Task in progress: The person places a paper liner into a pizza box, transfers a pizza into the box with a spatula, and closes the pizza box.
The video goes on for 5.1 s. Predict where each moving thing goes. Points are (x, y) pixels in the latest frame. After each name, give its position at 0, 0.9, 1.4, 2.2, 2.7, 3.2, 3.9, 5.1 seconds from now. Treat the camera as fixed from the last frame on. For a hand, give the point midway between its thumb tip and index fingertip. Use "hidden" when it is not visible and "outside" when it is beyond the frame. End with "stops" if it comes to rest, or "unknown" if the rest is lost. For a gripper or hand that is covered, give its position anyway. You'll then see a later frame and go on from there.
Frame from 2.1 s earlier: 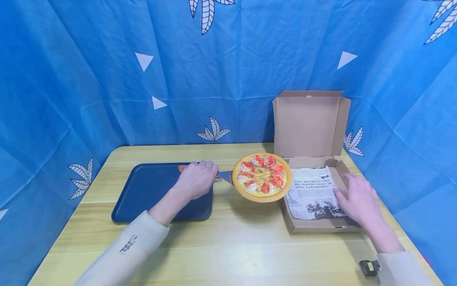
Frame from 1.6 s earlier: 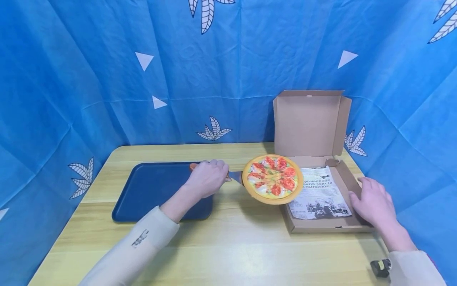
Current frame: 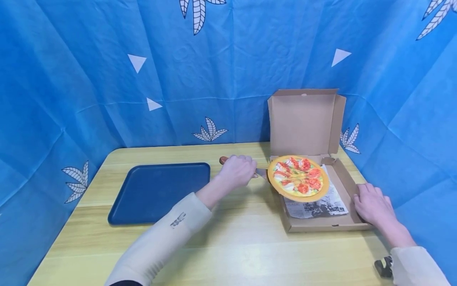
toy pizza: (298, 177) (308, 182) (310, 185) (310, 188) (309, 187) (308, 186) (309, 187) (313, 187)
metal spatula with wooden handle: (261, 172) (275, 173) (280, 176) stops
left hand: (250, 173) (264, 171) (268, 173) (270, 174) (269, 173) (267, 171) (262, 170) (261, 168)

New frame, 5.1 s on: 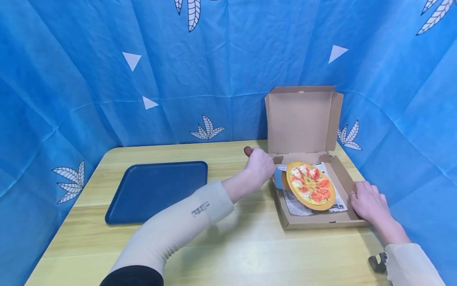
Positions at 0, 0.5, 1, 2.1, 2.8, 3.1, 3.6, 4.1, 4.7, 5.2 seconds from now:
metal spatula with wooden handle: (278, 176) (273, 177) (269, 178) (258, 176) (246, 168) (243, 169) (234, 173) (210, 177) (167, 181) (126, 175)
left hand: (259, 166) (254, 166) (249, 163) (239, 160) (229, 155) (228, 159) (223, 167) (205, 174) (180, 180) (161, 179)

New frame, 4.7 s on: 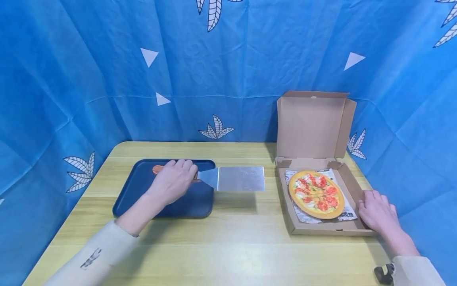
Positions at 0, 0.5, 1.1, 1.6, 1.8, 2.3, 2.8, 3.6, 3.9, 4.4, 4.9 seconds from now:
metal spatula with wooden handle: (212, 177) (193, 173) (170, 176) (160, 180) (158, 181) (156, 182) (156, 184) stops
left hand: (190, 177) (171, 176) (149, 178) (141, 182) (138, 183) (137, 183) (137, 185) (140, 188) (148, 186) (170, 180) (191, 175)

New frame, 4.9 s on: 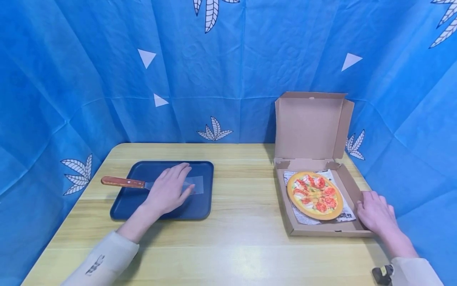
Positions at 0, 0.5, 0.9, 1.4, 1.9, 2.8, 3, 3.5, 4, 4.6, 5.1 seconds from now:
toy pizza: (315, 195) (315, 195) (315, 195) (315, 195) (315, 195) (315, 195) (315, 195) (314, 195) (313, 195) (310, 195) (306, 195)
left hand: (189, 177) (211, 174) (232, 172) (259, 171) (274, 178) (283, 193) (282, 195) (281, 197) (280, 198) (276, 197) (273, 197)
right hand: (360, 197) (359, 196) (359, 197) (359, 198) (359, 198) (358, 196) (358, 196) (358, 197) (355, 198) (352, 197) (348, 197)

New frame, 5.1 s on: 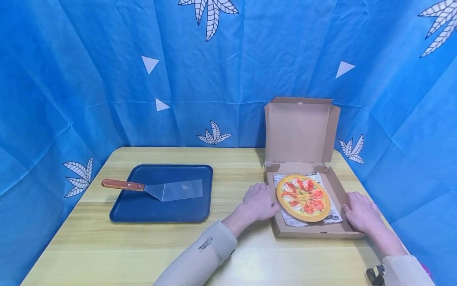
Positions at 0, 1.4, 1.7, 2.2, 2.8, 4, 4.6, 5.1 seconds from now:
toy pizza: (303, 197) (287, 194) (283, 194) (276, 192) (265, 191) (247, 190) stops
cardboard pizza box: (299, 168) (285, 166) (280, 165) (273, 164) (263, 163) (248, 162) stops
newsprint paper liner: (290, 221) (274, 218) (270, 217) (263, 216) (252, 215) (232, 212) (230, 213) (229, 213)
left hand: (271, 199) (256, 196) (252, 194) (244, 193) (232, 193) (213, 192) (210, 192) (210, 185)
right hand: (344, 199) (326, 196) (321, 195) (313, 194) (302, 192) (283, 193) (282, 194) (282, 186)

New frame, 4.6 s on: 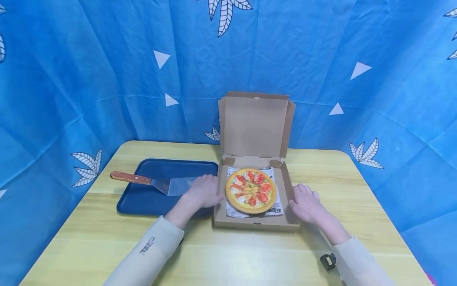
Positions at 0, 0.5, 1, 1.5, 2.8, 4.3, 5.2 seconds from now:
left hand: (216, 190) (216, 183) (219, 167) (217, 146) (217, 120) (220, 120) (219, 124)
right hand: (289, 195) (289, 187) (285, 171) (287, 154) (290, 122) (291, 123) (294, 127)

